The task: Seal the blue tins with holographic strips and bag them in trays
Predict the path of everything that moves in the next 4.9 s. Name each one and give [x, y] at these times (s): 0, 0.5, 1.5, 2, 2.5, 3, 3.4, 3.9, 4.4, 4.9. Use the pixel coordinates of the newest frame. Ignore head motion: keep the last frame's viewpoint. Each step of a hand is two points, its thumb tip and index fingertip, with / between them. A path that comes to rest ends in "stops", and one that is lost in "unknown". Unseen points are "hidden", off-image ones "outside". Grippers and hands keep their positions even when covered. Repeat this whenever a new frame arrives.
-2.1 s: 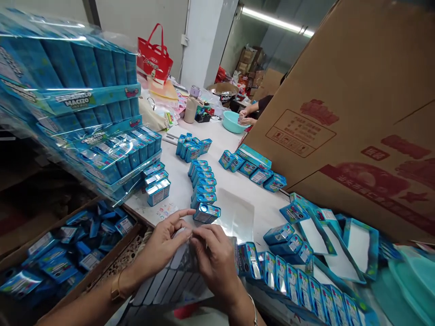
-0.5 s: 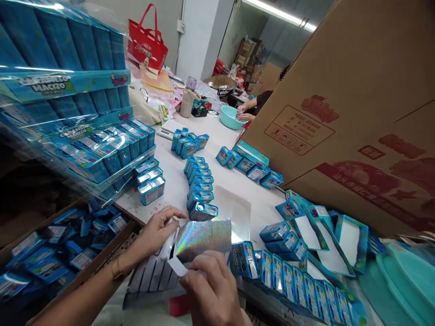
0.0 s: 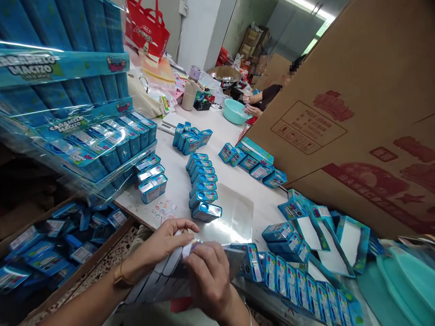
sheet of holographic strips: [178, 273] [176, 270] [188, 251] [188, 262] [174, 272] [171, 269] [172, 261] [182, 244] [186, 226] [188, 224]
holographic strip: [190, 248] [195, 231] [206, 205] [209, 207] [212, 211] stops
holographic strip: hidden hidden hidden hidden hidden hidden hidden [198, 210] [198, 196] [201, 194]
left hand: [194, 231]/[198, 230] [188, 267]/[201, 231] [201, 200]/[192, 211] [200, 205]/[192, 218] [198, 234]/[195, 238] [195, 237]/[184, 246] [196, 228]/[184, 237] [185, 212]/[191, 207] [194, 187]/[191, 205] [199, 190]/[192, 203]
right hand: [193, 268]/[182, 267] [210, 218]/[211, 224] [216, 202]/[214, 208] [221, 207]/[220, 200] [197, 252]/[196, 240] [199, 248]/[193, 241] [198, 239]/[191, 234] [208, 206]/[206, 214] [206, 188]/[206, 194] [208, 187]/[207, 193]

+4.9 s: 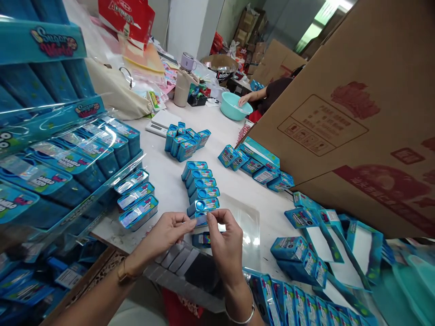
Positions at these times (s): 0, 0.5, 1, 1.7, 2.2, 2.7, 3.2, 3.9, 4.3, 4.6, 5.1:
sheet of holographic strips: [187, 270] [188, 268] [187, 282] outside outside outside [178, 276] [185, 291] outside outside outside
holographic strip: hidden hidden hidden hidden hidden [197, 256] [199, 205] [202, 205] [207, 204] stops
left hand: [198, 219]/[190, 233] [200, 216]/[191, 227] [196, 222]/[190, 237] [196, 303]/[197, 304] [194, 297]/[192, 292] [171, 254]/[194, 244] [194, 204]/[190, 219] [196, 207]/[190, 221] [188, 230]/[188, 240] [223, 308]/[221, 291] [227, 308]/[219, 315]
right hand: [210, 213]/[209, 220] [214, 212]/[211, 216] [225, 214]/[222, 202] [206, 307]/[199, 300] [213, 312]/[201, 313] [215, 239]/[214, 245] [210, 199]/[209, 206] [217, 201]/[214, 191] [210, 315]/[206, 283] [225, 315]/[225, 294] [236, 322]/[228, 310]

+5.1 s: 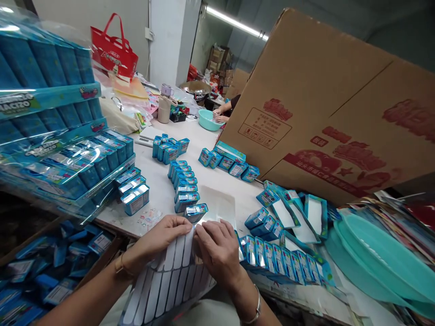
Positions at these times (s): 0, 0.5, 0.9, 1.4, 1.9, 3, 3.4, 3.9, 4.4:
sheet of holographic strips: [171, 276] [175, 248] [169, 230] [168, 217] [169, 220] [177, 234] [167, 262] [172, 264] [170, 253]
holographic strip: hidden [186, 226] [182, 192] [182, 178] [182, 180] [188, 180] stops
left hand: [194, 227]/[192, 237] [173, 211]/[178, 203] [178, 191]/[183, 203] [178, 176]/[174, 186] [178, 180]/[175, 187] [176, 183]/[176, 190] [187, 205]/[186, 205] [198, 212]/[197, 219] [182, 203]/[182, 208]
right hand: [200, 236]/[194, 227] [197, 219]/[196, 223] [190, 182]/[191, 186] [190, 173]/[189, 176] [191, 177]/[189, 179] [201, 181]/[197, 179] [196, 217]/[193, 216] [206, 218]/[198, 212] [201, 211]/[196, 215]

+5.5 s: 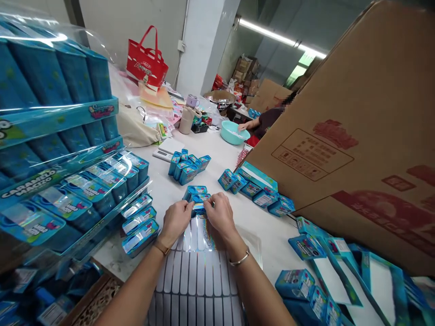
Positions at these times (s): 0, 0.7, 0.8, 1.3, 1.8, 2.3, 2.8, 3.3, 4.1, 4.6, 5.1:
sheet of holographic strips: [194, 276] [195, 283] [196, 288] outside outside outside outside outside [189, 283] [188, 280] [191, 278]
holographic strip: hidden hidden hidden hidden hidden hidden hidden [225, 276] [196, 198] stops
left hand: [192, 202]/[189, 214] [192, 204]/[192, 212] [190, 207]/[191, 211] [210, 266]/[208, 267] outside outside [214, 313]/[220, 308] [197, 266]/[201, 242] [189, 195]/[189, 203] [189, 195]/[188, 202] [192, 200]/[187, 205]
right hand: [208, 201]/[208, 206] [209, 205]/[209, 198] [212, 205]/[210, 198] [223, 289]/[218, 269] outside outside [232, 312]/[226, 320] [238, 251]/[240, 262] [208, 193]/[205, 195] [207, 194]/[204, 196] [207, 198]/[205, 189]

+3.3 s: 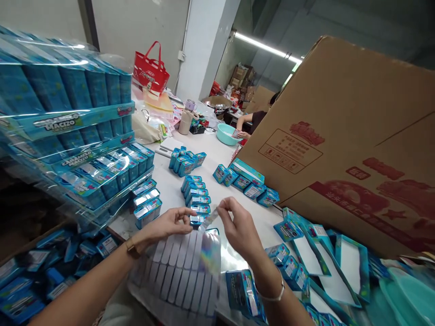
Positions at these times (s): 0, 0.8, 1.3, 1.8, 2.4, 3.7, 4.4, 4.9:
sheet of holographic strips: [178, 273] [185, 247] [185, 247] [187, 248] [193, 290] outside outside [177, 287]
holographic strip: [209, 220] [192, 184] [192, 186] [192, 185] [197, 185] stops
left hand: [191, 225]/[196, 214] [187, 181]/[186, 189] [187, 182]/[186, 189] [189, 187]/[185, 192] [207, 212]/[202, 221] [229, 256]/[226, 262] [231, 256]/[227, 261] [195, 223]/[197, 211]
right hand: [220, 208]/[221, 215] [203, 180]/[200, 182] [202, 183]/[200, 184] [202, 185]/[201, 179] [218, 239]/[215, 223] [236, 269]/[228, 261] [240, 265]/[230, 263] [228, 224]/[227, 232]

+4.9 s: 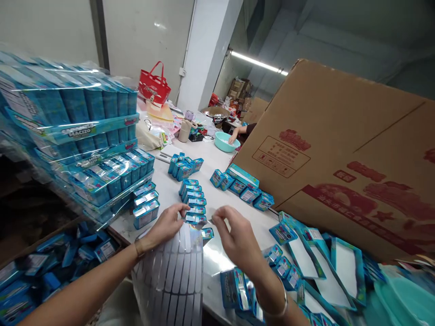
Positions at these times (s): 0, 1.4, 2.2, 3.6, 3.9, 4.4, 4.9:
sheet of holographic strips: [171, 276] [170, 234] [159, 235] hidden hidden [169, 200] [138, 228]
blue tin: [207, 235] [207, 235] [207, 235] [235, 225] stops
blue tin: [196, 220] [196, 220] [196, 220] [233, 218] stops
blue tin: [196, 211] [196, 211] [196, 211] [233, 211] stops
blue tin: [196, 203] [196, 203] [196, 203] [233, 204] [230, 206] stops
blue tin: [194, 195] [194, 195] [194, 195] [232, 198] stops
blue tin: [192, 188] [192, 188] [192, 188] [230, 191] [227, 194] stops
blue tin: [189, 183] [186, 183] [190, 181] [228, 185] [225, 188] stops
holographic strip: [196, 218] [196, 218] [196, 218] [234, 217] [233, 217] hidden hidden
holographic strip: [197, 210] [197, 210] [197, 210] [234, 209] [231, 209] hidden hidden
holographic strip: [196, 201] [196, 201] [196, 201] [234, 202] [230, 202] hidden hidden
holographic strip: [194, 194] [194, 194] [194, 194] [233, 195] hidden hidden hidden
holographic strip: [192, 187] [192, 187] [192, 187] [231, 189] hidden hidden hidden
holographic strip: [203, 218] [186, 181] [190, 180] [229, 184] hidden hidden hidden
blue tin: [197, 165] [197, 165] [197, 165] [197, 165] [197, 165] [194, 165] [205, 197]
blue tin: [184, 172] [184, 172] [184, 172] [184, 172] [184, 172] [186, 171] [195, 203]
blue tin: [177, 168] [177, 168] [177, 168] [177, 168] [179, 170] [182, 174] [189, 205]
left hand: [189, 219]/[192, 209] [183, 181]/[179, 182] [181, 193]/[184, 181] unknown
right hand: [216, 215]/[215, 222] [191, 177]/[193, 180] [212, 213]/[219, 196] [236, 225]/[234, 203] [207, 173]/[206, 161] [190, 160]/[193, 160] [199, 188]/[204, 190]

